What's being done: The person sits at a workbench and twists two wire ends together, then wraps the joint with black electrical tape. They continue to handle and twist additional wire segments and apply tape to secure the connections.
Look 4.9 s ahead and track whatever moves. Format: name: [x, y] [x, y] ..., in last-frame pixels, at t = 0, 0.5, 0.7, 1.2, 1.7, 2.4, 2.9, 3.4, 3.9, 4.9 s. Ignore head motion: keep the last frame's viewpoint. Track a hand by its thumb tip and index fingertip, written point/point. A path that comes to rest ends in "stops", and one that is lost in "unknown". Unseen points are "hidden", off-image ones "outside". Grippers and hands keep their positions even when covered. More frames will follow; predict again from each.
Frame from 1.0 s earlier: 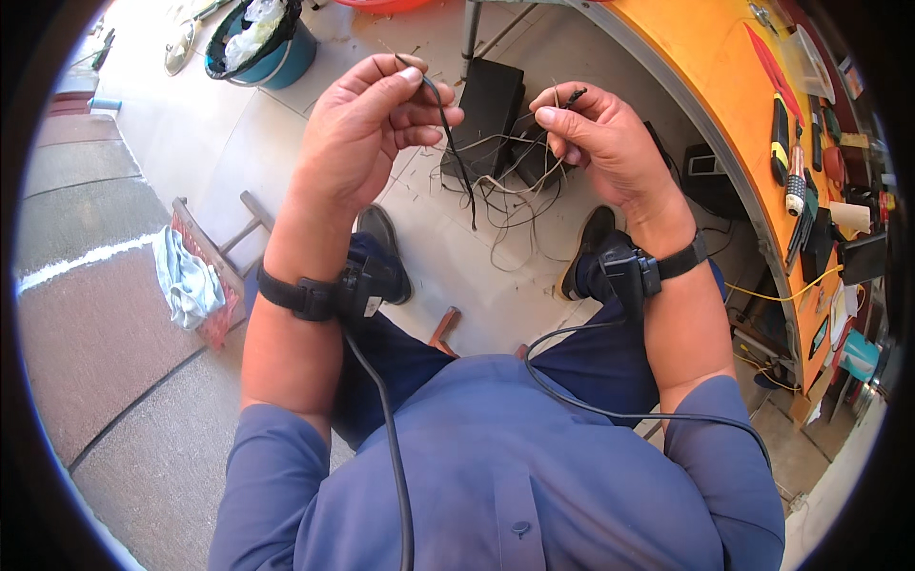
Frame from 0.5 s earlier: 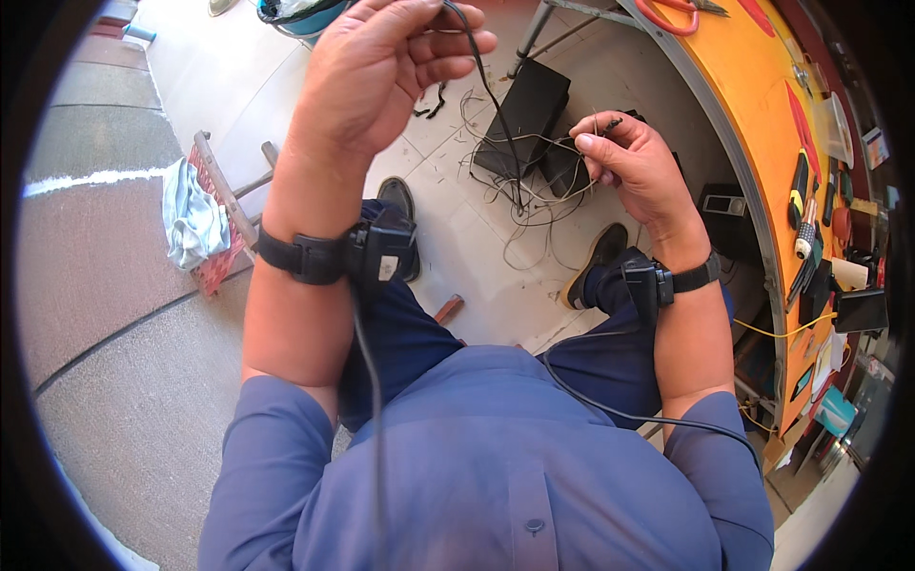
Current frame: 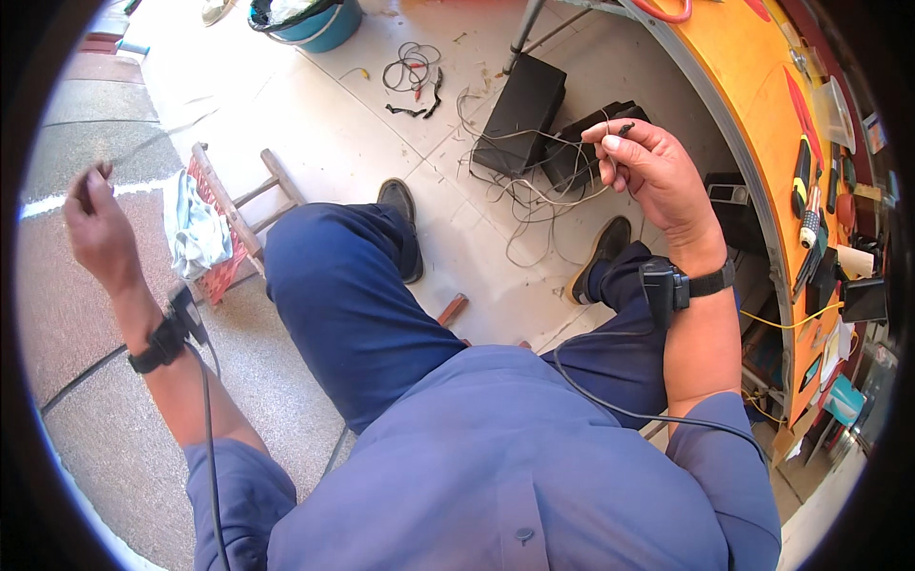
short black cable piece: [150, 140] [185, 220] hidden hidden hidden hidden hidden hidden hidden hidden
beige wire with black taped end: [579, 197] [585, 213] [587, 212] [582, 189] [596, 175] [613, 186] [600, 156] [602, 167] [586, 174] [570, 189]
thin black wire: [500, 188] [500, 188] [500, 188] [500, 188] [493, 164] [568, 121] [565, 125] [570, 138] [562, 172] [557, 187]
left hand: [98, 180]/[97, 169] [229, 246]/[225, 243] [224, 186]/[224, 178] [435, 155]/[445, 156] [448, 157]/[455, 161] [510, 87]/[510, 88] [555, 132]/[552, 136] [564, 147]/[558, 150] [557, 136]/[579, 119] [542, 152]/[539, 159]
right hand: [606, 139]/[585, 136] [612, 157]/[594, 153] [614, 161]/[598, 155] [622, 171]/[618, 168] [630, 165]/[626, 162] [614, 133]/[601, 128] [608, 100]/[587, 93] [604, 109]/[584, 112] [584, 144]/[574, 156] [570, 158]/[571, 149]

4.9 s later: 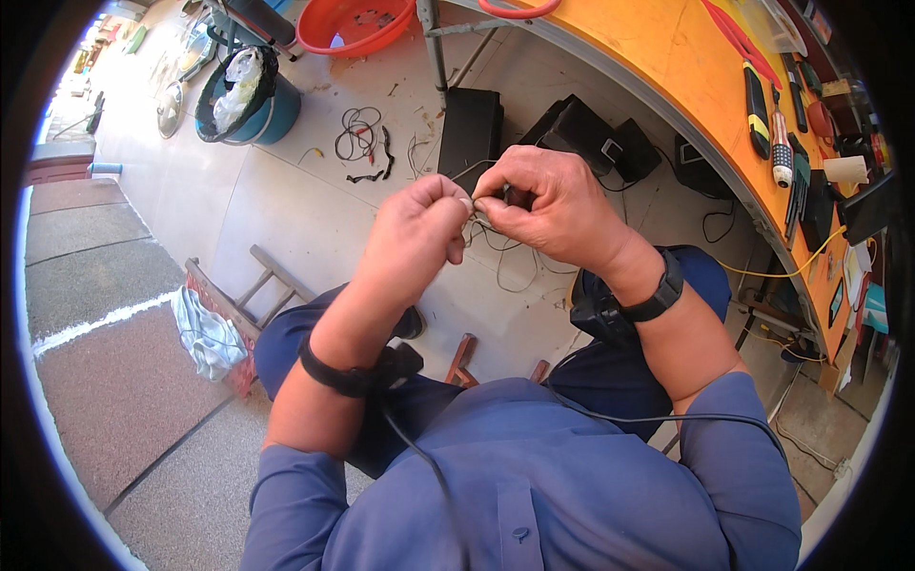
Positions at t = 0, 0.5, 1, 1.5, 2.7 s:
thin black wire: [485, 234] [490, 251] [493, 257] [498, 262] [499, 274]
left hand: [461, 204]/[462, 211] [469, 208]/[469, 188] [469, 206]/[469, 197] [469, 206]/[466, 198] [469, 210]/[478, 203]

